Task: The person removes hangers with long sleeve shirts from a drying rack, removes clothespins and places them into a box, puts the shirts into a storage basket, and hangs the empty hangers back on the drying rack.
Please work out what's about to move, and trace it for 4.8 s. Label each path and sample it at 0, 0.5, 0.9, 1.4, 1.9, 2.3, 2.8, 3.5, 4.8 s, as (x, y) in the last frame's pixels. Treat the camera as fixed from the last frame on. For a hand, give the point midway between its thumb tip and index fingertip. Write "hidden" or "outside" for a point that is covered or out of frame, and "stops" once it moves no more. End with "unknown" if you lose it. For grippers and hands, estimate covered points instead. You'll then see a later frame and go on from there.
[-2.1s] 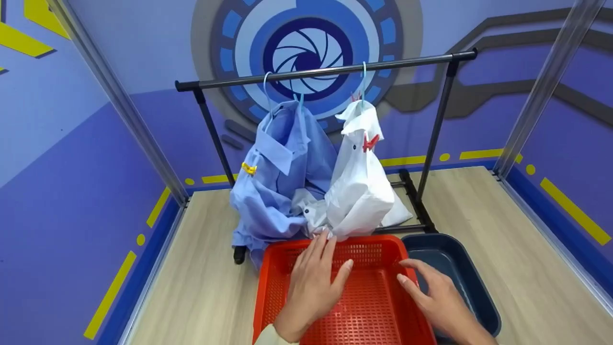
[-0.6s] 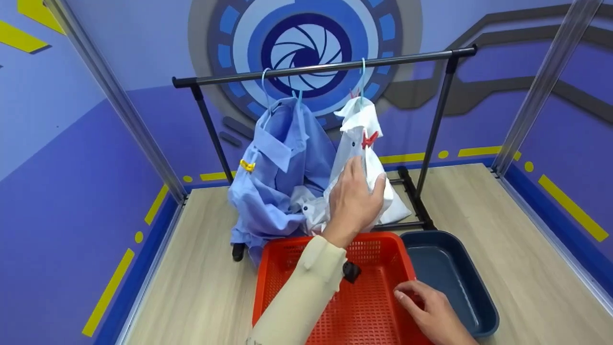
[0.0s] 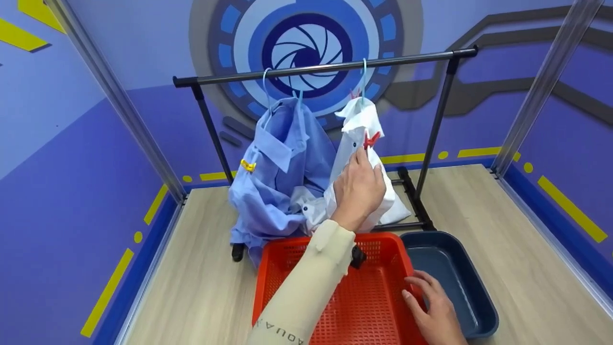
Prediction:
white long sleeve shirt: (364, 172) (370, 175) (373, 178) (371, 176) (369, 174) (365, 174) (361, 171) (357, 180) (329, 222)
light teal plastic hanger: (363, 91) (362, 91) (362, 90) (353, 90) (351, 86) (348, 87) (343, 94) (340, 111) (296, 166)
red clothespin: (371, 140) (365, 139) (355, 135) (346, 131) (342, 130) (337, 135) (331, 147) (319, 177) (271, 235)
red clothespin: (354, 95) (355, 94) (358, 92) (361, 90) (364, 81) (364, 81) (363, 81) (373, 91) (340, 131)
left hand: (373, 159) (366, 162) (360, 162) (352, 156) (348, 157) (343, 161) (337, 171) (326, 197) (282, 254)
right hand: (404, 288) (416, 291) stops

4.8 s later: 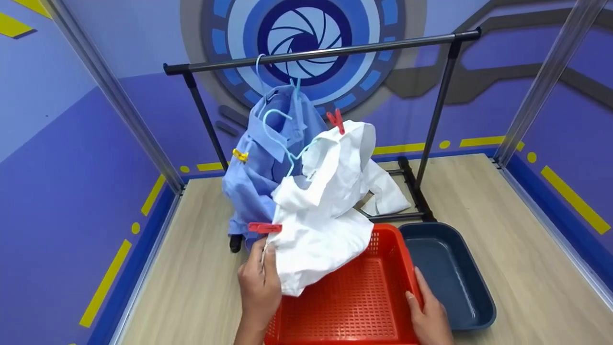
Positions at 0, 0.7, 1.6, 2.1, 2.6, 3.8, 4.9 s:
white long sleeve shirt: (324, 216) (325, 241) (317, 254) (318, 251) (322, 253) stops
light teal plastic hanger: (291, 157) (297, 192) (298, 238) (315, 251) (333, 258) (355, 275) (348, 268)
red clothespin: (265, 228) (264, 265) (259, 306) (270, 307) (279, 311) (284, 323) (282, 318)
red clothespin: (336, 121) (355, 158) (361, 208) (371, 219) (384, 231) (393, 239) (396, 242)
left hand: (277, 247) (275, 281) (268, 318) (277, 320) (286, 323) (290, 333) (287, 328)
right hand: (414, 283) (415, 283) (415, 282) (416, 264) (408, 240) (397, 244) (405, 248)

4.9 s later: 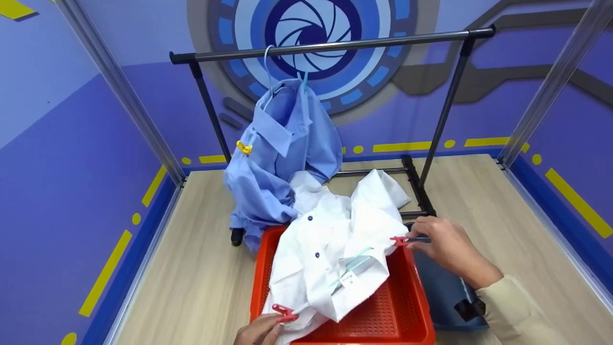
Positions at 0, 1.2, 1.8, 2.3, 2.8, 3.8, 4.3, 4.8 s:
light teal plastic hanger: (352, 265) (328, 249) (302, 232) (305, 234) (306, 234) (306, 234) (323, 243) (336, 240)
red clothespin: (284, 313) (273, 300) (262, 294) (265, 294) (266, 295) (266, 295) (274, 299) (285, 294)
red clothespin: (400, 241) (417, 237) (430, 242) (426, 250) (423, 248) (428, 247) (425, 248) hidden
left hand: (290, 323) (276, 312) (270, 308) (271, 310) (273, 311) (273, 310) (277, 312) (290, 308)
right hand: (410, 247) (427, 247) (435, 249) (429, 253) (425, 249) (430, 250) (429, 241) (401, 240)

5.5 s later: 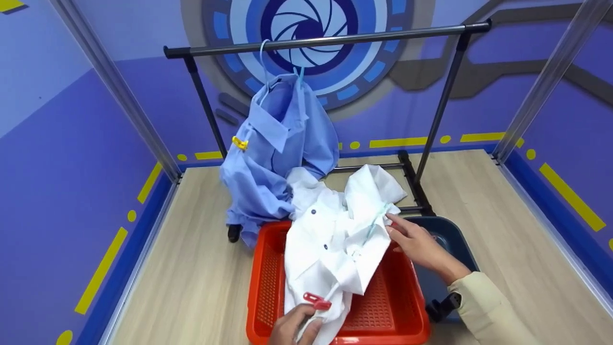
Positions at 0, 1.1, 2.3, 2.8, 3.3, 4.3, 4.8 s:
light teal plastic hanger: (372, 228) (366, 211) (360, 217) (369, 225) stops
red clothespin: (317, 302) (325, 289) (337, 281) (343, 285) (341, 282) (348, 290) (347, 289)
left hand: (324, 319) (332, 309) (344, 298) (348, 301) (350, 306) (348, 305) (345, 305)
right hand: (388, 224) (385, 223) (372, 282) (353, 293) (346, 297) (349, 289) (360, 294)

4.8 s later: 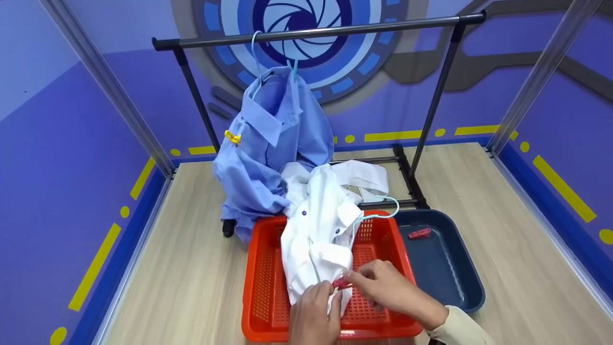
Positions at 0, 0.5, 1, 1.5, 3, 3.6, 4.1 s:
red clothespin: (341, 283) (341, 282) (341, 280) (347, 277) (379, 242) (406, 229) (416, 229)
right hand: (354, 287) (356, 289) (357, 287) (363, 284) (393, 255) (414, 242) (422, 242)

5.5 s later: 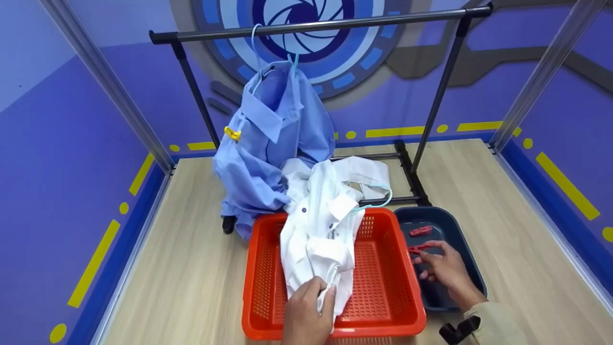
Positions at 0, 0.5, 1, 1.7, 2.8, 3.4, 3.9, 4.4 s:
white long sleeve shirt: (319, 230) (319, 229) (319, 229) (319, 229) (321, 229) (323, 230) (330, 230) (334, 232)
light teal plastic hanger: (358, 209) (358, 209) (358, 209) (359, 210) (363, 208) (369, 212) (383, 226) (392, 231)
left hand: (334, 293) (334, 293) (334, 294) (336, 294) (337, 297) (339, 299) (345, 307) (349, 310)
right hand: (426, 251) (425, 248) (426, 245) (428, 244) (409, 234) (387, 246) (373, 259) (379, 264)

